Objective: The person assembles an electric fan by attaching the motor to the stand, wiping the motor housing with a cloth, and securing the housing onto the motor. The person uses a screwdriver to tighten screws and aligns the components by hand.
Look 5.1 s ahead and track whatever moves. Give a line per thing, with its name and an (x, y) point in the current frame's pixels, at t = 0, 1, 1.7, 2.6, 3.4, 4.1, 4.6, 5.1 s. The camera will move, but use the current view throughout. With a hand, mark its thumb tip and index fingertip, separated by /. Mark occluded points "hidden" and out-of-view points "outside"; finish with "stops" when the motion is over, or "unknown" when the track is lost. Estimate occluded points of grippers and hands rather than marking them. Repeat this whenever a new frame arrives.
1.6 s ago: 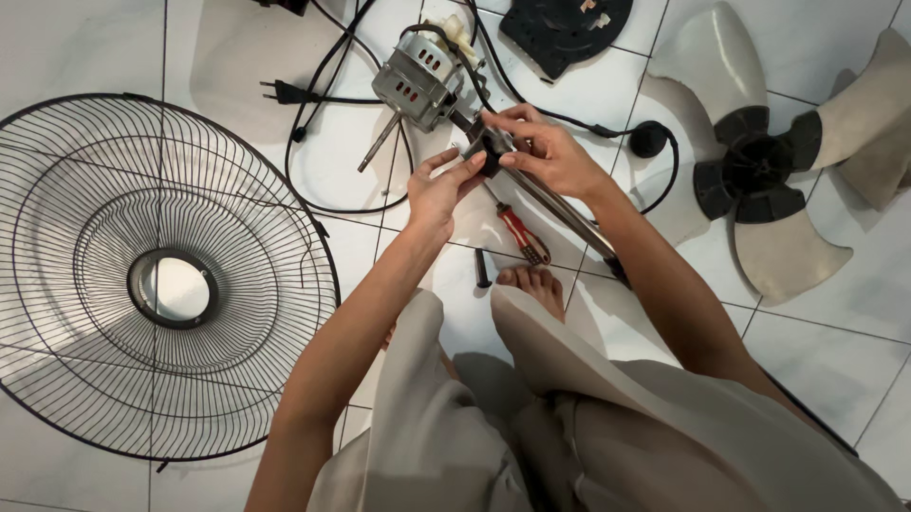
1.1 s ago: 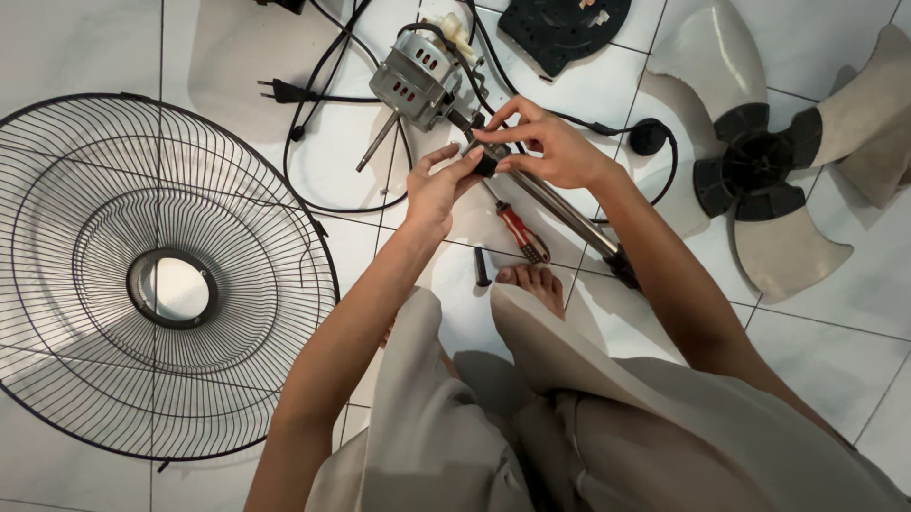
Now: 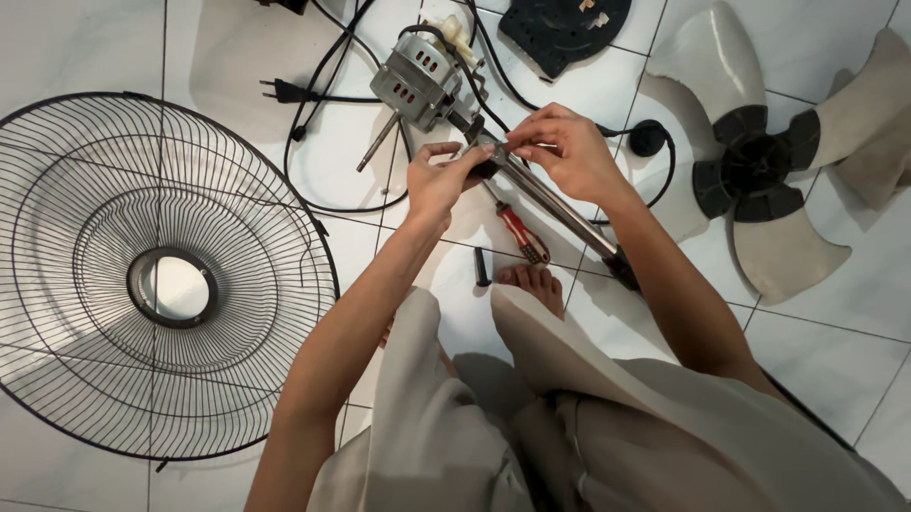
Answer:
right hand: (523, 153)/(509, 141) (509, 141)/(505, 132) (517, 140)/(497, 135) (541, 116)/(512, 146) (561, 112)/(511, 129) (581, 93)/(538, 146) (567, 100)/(543, 161) (492, 123)/(496, 119)

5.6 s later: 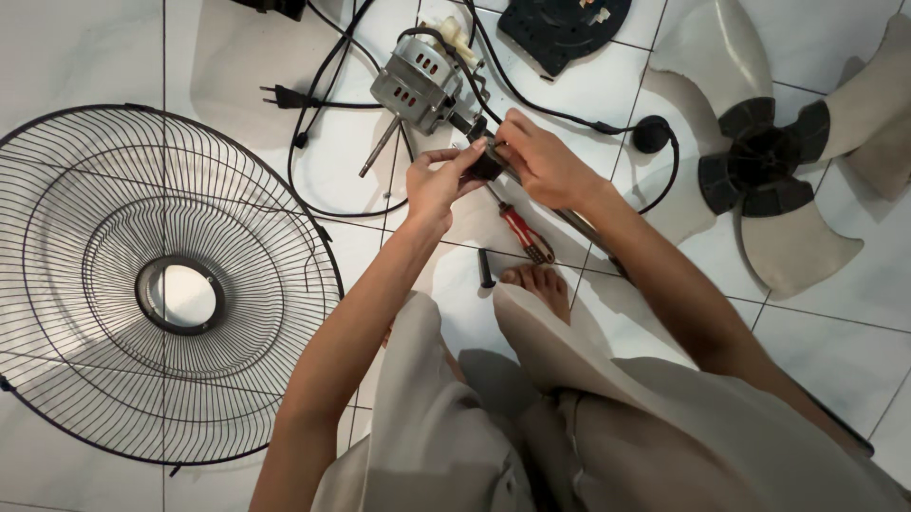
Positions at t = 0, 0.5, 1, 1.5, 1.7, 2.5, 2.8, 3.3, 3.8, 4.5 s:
fan motor on chrome stand pole: (488, 156) (488, 158) (491, 155) (491, 156) (491, 156) (501, 158) (507, 162) (503, 163) (498, 163) (505, 161)
red-handled screwdriver: (517, 223) (517, 223) (517, 223) (517, 223) (517, 223) (597, 241) (618, 147) (590, 135) (591, 128) (600, 126)
left hand: (476, 143)/(458, 153) (475, 148)/(463, 154) (479, 141)/(457, 152) (480, 142)/(477, 155) (482, 138)/(467, 150) (472, 153)/(481, 117) (475, 145)/(486, 128) (474, 50)/(422, 6) (490, 74)/(417, 3) (484, 69)/(434, 15)
right hand: (502, 155)/(504, 149) (492, 146)/(502, 150) (492, 140)/(507, 143) (494, 135)/(504, 151) (494, 135)/(511, 154) (612, 254)/(602, 248) (608, 178)/(618, 168) (582, 158)/(596, 147) (585, 150)/(599, 138) (593, 149)/(609, 135)

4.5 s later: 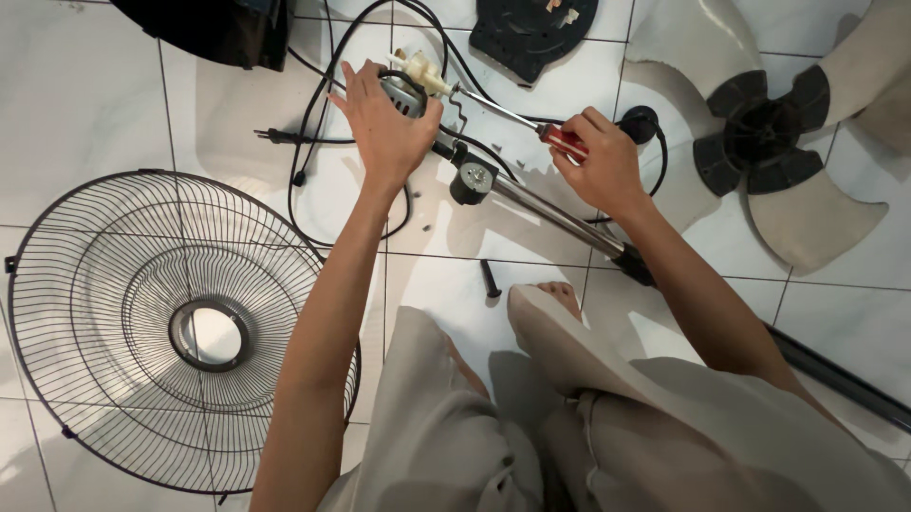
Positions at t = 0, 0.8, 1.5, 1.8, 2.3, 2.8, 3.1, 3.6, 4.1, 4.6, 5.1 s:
red-handled screwdriver: (545, 132) (544, 134) (543, 134) (542, 135) (542, 135) (542, 135) (540, 134) (541, 137) (541, 127) (531, 151) (534, 141)
right hand: (553, 153)/(566, 136) (550, 155)/(563, 136) (550, 153)/(564, 135) (548, 155)/(560, 137) (550, 155)/(562, 138) (548, 155)/(560, 137) (548, 155)/(561, 139) (547, 157)/(560, 139) (543, 151)/(556, 130) (530, 170)/(542, 160) (540, 145)/(542, 154)

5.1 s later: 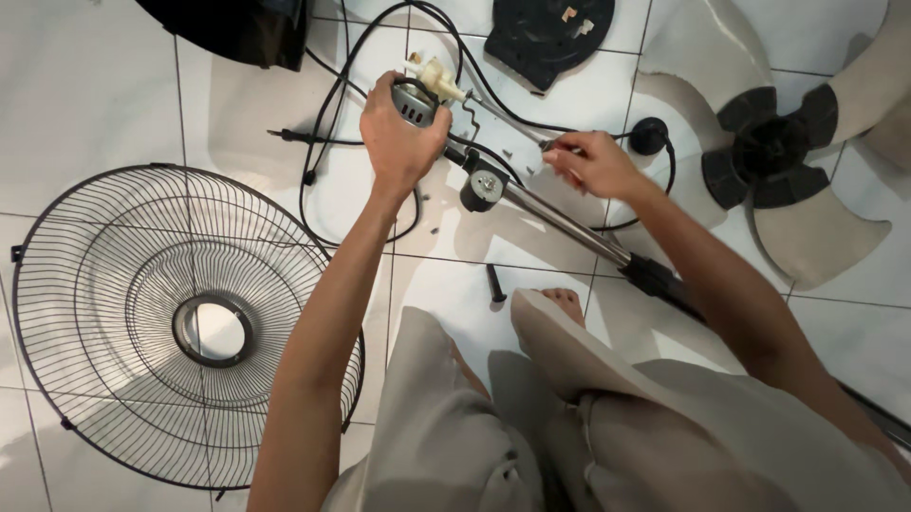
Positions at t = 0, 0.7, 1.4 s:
right hand: (550, 151)/(552, 159) (547, 148)/(563, 139) (553, 134)/(557, 163)

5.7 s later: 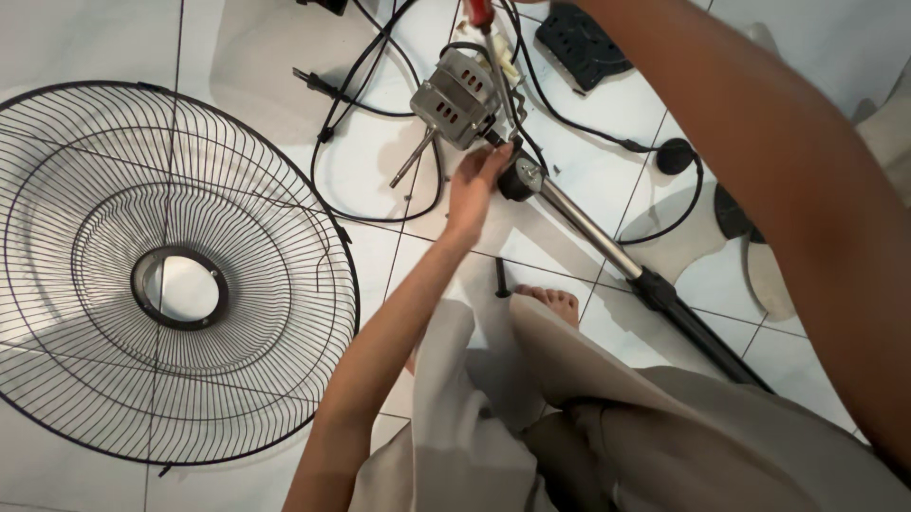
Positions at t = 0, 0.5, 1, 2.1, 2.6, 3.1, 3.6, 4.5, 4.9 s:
fan motor on chrome stand pole: (522, 176) (513, 193) (541, 218) (559, 238) (558, 239) (555, 239) (555, 244) (546, 249) (540, 247)
red-handled screwdriver: hidden (553, 20) (554, 34) (518, 75) (508, 77) (506, 82) (500, 87) (517, 65) (514, 82)
left hand: (507, 154)/(496, 153) (513, 166)/(520, 153) (534, 175)/(544, 179) (547, 195)/(540, 208) (546, 196)/(540, 210) (544, 196)/(540, 210) (544, 200)/(537, 215) stops

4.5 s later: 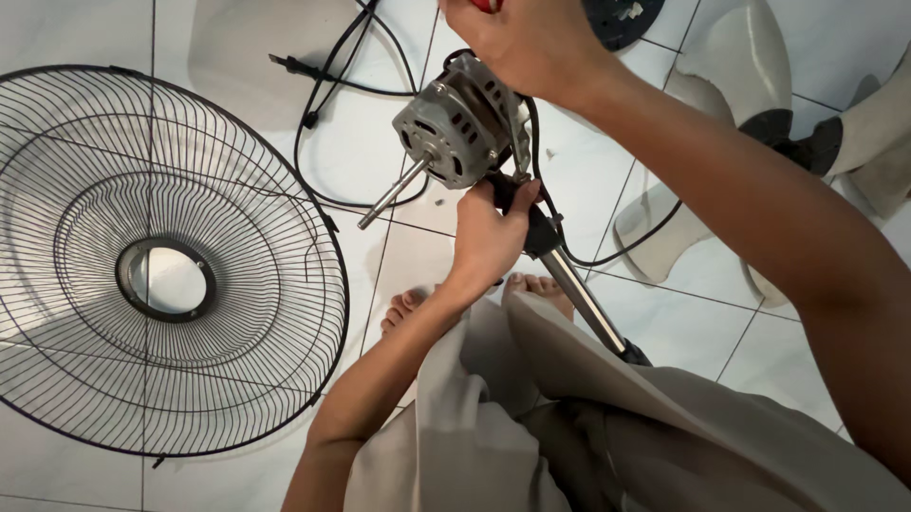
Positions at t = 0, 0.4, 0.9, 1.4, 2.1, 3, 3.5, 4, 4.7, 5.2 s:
fan motor on chrome stand pole: (537, 232) (531, 230) (528, 232) (525, 230) (522, 226) (492, 203) (495, 185) (497, 177) (510, 179) (510, 182)
red-handled screwdriver: (497, 36) (494, 55) (499, 65) (495, 65) (493, 55) (625, 107) (569, 228) (580, 230) (594, 231) (597, 227)
left hand: (532, 183)/(528, 197) (528, 182)/(526, 194) (526, 183)/(523, 194) (522, 184)/(517, 195) (517, 181)/(510, 195) (495, 158)/(502, 166) (477, 106)/(518, 140) (484, 119)/(489, 131) (490, 147)/(501, 137) (470, 150)/(484, 136)
right hand: outside/(465, 15) outside/(488, 39) outside/(471, 34) outside/(474, 48) outside/(497, 34) (562, 135)/(573, 127) (545, 232)/(539, 247) (549, 234)/(557, 256) (557, 233)/(559, 251) (559, 229)/(564, 249)

